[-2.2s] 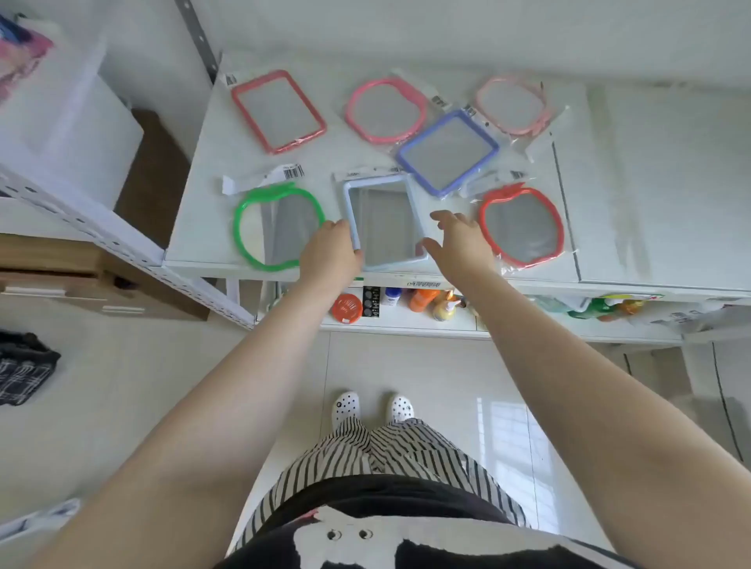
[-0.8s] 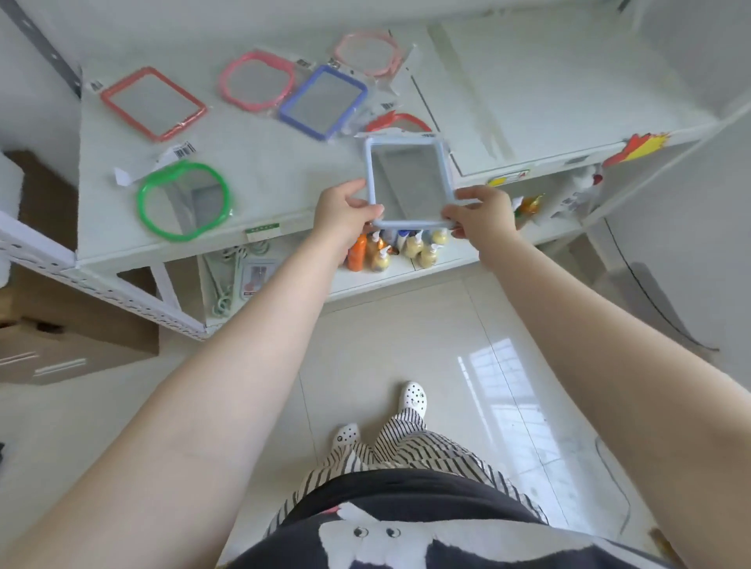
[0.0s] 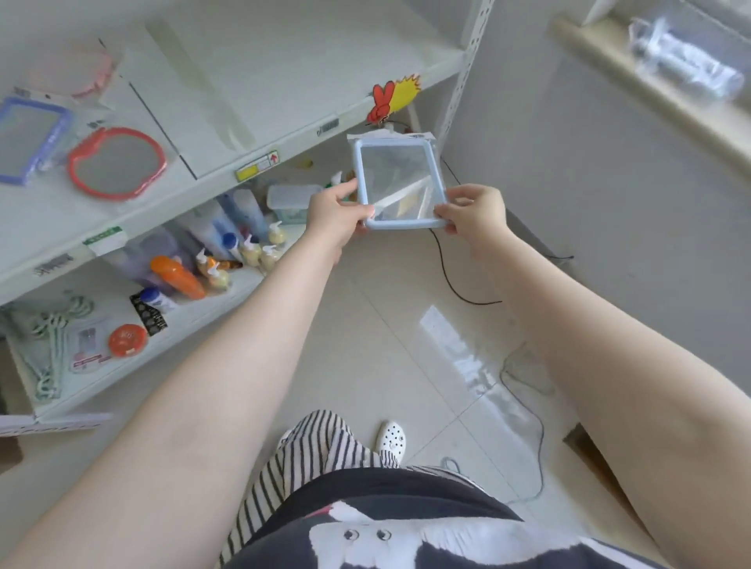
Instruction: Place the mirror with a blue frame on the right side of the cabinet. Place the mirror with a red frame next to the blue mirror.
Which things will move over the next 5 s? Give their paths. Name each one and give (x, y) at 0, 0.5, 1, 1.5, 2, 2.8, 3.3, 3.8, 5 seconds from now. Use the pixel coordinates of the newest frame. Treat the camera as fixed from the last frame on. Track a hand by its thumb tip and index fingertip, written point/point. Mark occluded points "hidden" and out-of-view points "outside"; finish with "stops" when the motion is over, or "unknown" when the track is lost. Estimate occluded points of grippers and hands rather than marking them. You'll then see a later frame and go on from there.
light blue rectangular mirror: (399, 182) (431, 94) (407, 25) outside (362, 11) outside stops
left hand: (372, 213)/(357, 183) (408, 117)/(398, 88) (390, 40)/(375, 21) (380, 8)/(357, 1) (371, 29)/(362, 24) (353, 15)/(345, 12) (351, 3)/outside (324, 47)/(310, 30) (95, 248)/(68, 229)
right hand: (436, 211)/(444, 199) (464, 122)/(471, 112) (442, 40)/(446, 34) outside (387, 14)/(389, 11) (374, 7)/(381, 1) outside (356, 25)/(342, 13) (140, 206)/(115, 193)

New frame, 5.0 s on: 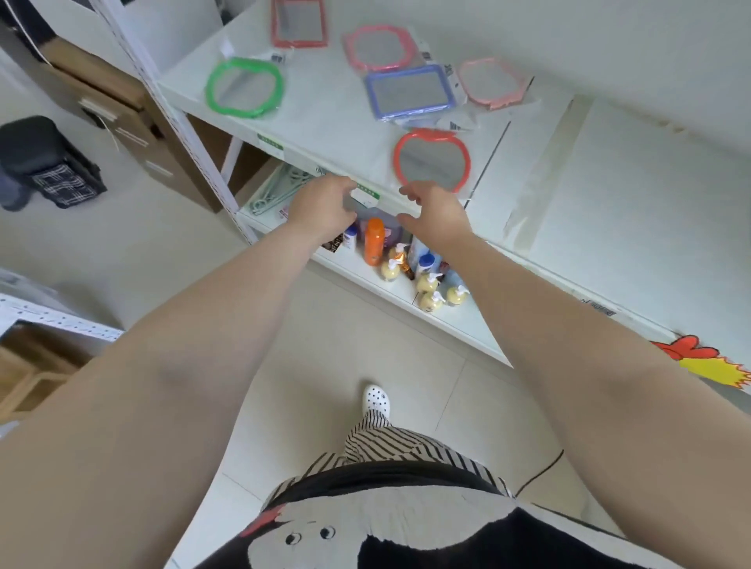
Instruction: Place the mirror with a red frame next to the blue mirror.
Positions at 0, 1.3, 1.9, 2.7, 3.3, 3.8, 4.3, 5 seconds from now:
red rectangular mirror: (299, 21) (299, 21) (299, 21) (299, 10) (289, 16) (280, 88) (371, 210) (552, 310)
left hand: (346, 210)/(353, 182) (226, 71)/(240, 54) (251, 16)/(253, 18) (265, 14)/(274, 8) (244, 19)/(253, 8) (228, 92)/(249, 74) (315, 204)/(345, 183) (497, 302)/(520, 275)
right hand: (401, 215)/(403, 190) (273, 85)/(287, 69) (304, 29)/(318, 16) (313, 22)/(324, 23) (294, 34)/(307, 30) (270, 120)/(289, 118) (357, 264)/(379, 260) (548, 372)/(567, 368)

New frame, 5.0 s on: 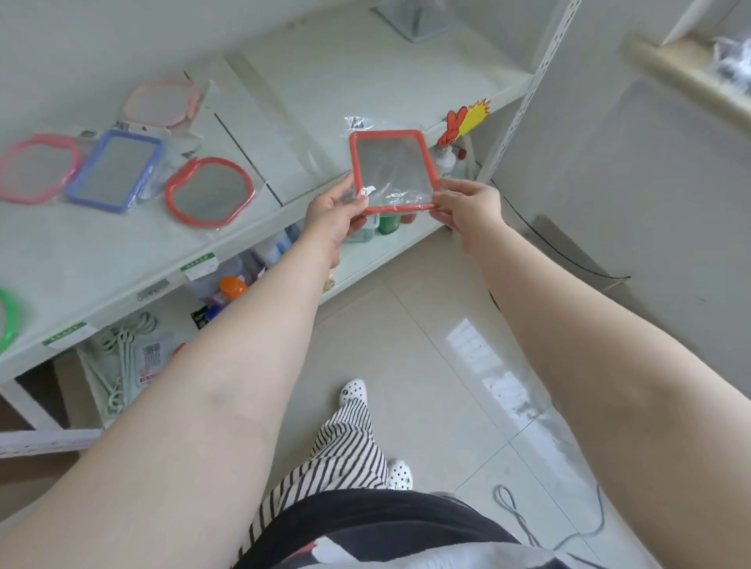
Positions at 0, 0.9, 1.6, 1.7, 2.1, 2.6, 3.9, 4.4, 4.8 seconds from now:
red rectangular mirror: (394, 171) (436, 47) (406, 72) (403, 75) (390, 72) (371, 47) (369, 40) stops
left hand: (370, 202)/(358, 176) (423, 68)/(406, 54) (407, 83)/(388, 78) (402, 86)/(384, 80) (406, 90)/(385, 74) (382, 62)/(369, 54) (387, 49)/(365, 43) (387, 43)/(356, 35) (404, 91)/(385, 74)
right hand: (435, 199)/(437, 187) (475, 62)/(472, 52) (446, 69)/(440, 63) (441, 74)/(435, 69) (426, 75)/(419, 65) (400, 55)/(402, 50) (404, 42)/(410, 32) (410, 38)/(412, 23) (423, 84)/(411, 69)

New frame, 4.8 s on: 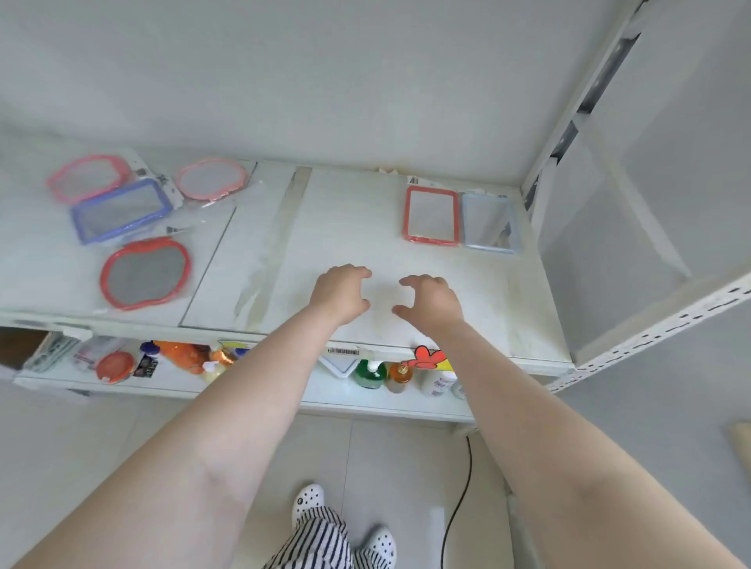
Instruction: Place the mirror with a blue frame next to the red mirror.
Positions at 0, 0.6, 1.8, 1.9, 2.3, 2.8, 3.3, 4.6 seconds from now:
dark blue rectangular mirror: (121, 210) (121, 210) (121, 210) (121, 210) (121, 210) (121, 210) (133, 212) (89, 227)
left hand: (366, 300)/(368, 269) (131, 402)/(152, 358) outside outside outside outside (32, 221)/(53, 203) outside/(2, 214)
right hand: (395, 305)/(403, 280) (199, 419)/(215, 382) outside outside outside (21, 256)/(53, 239) (83, 234)/(101, 232) (9, 249)/(51, 241)

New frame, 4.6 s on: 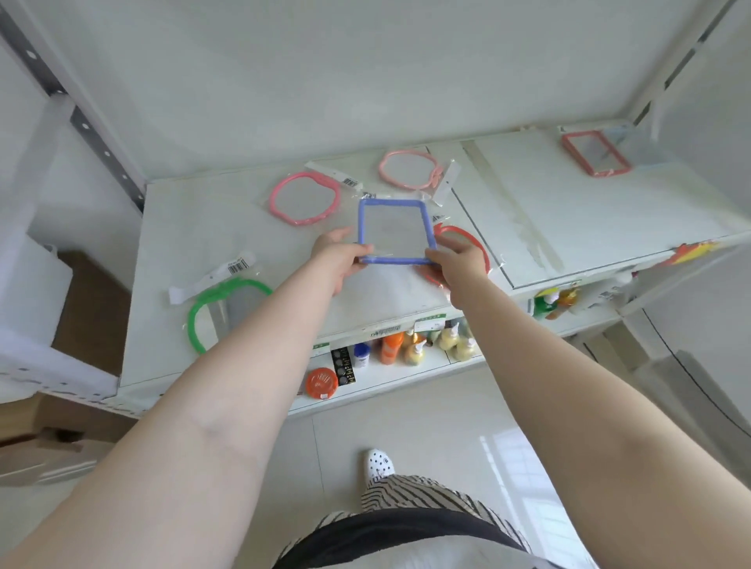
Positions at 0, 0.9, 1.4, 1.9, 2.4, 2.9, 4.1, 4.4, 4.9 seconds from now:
dark blue rectangular mirror: (397, 231) (630, 367) (705, 344) (733, 270) (700, 203) (605, 184) (549, 163) (544, 161) (554, 159)
left hand: (372, 253)/(356, 235) (616, 411)/(599, 353) (713, 387)/(680, 332) (729, 294)/(712, 254) (712, 228)/(684, 197) (619, 208)/(593, 189) (580, 177)/(543, 155) (576, 177)/(538, 160) (588, 172)/(556, 147)
right hand: (426, 254)/(433, 240) (686, 423)/(689, 402) outside outside (749, 231)/(744, 214) (656, 201)/(643, 184) (608, 161)/(606, 152) (608, 166)/(606, 160) (627, 155)/(628, 143)

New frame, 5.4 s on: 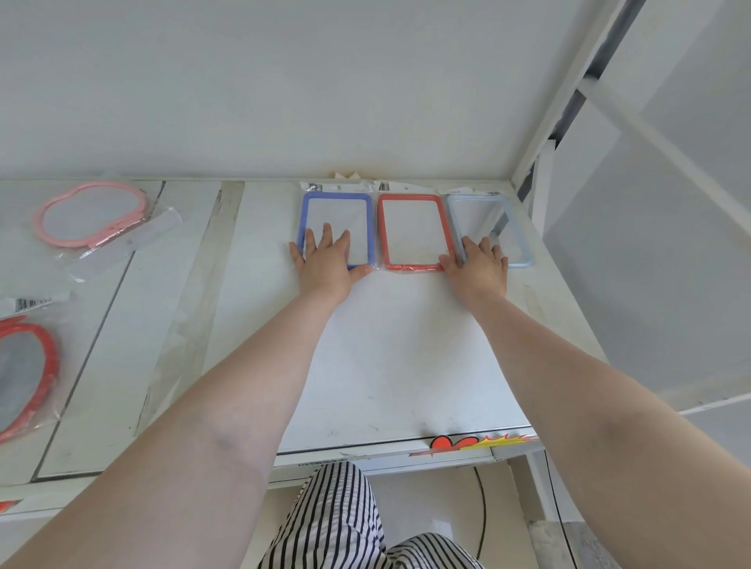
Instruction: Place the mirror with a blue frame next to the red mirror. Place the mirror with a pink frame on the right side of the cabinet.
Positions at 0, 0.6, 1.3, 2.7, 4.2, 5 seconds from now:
left hand: (369, 262)/(345, 235) (380, 258)/(362, 227) (227, 425)/(243, 371) outside outside outside
right hand: (446, 253)/(466, 240) (442, 258)/(456, 243) (310, 413)/(317, 368) outside outside outside

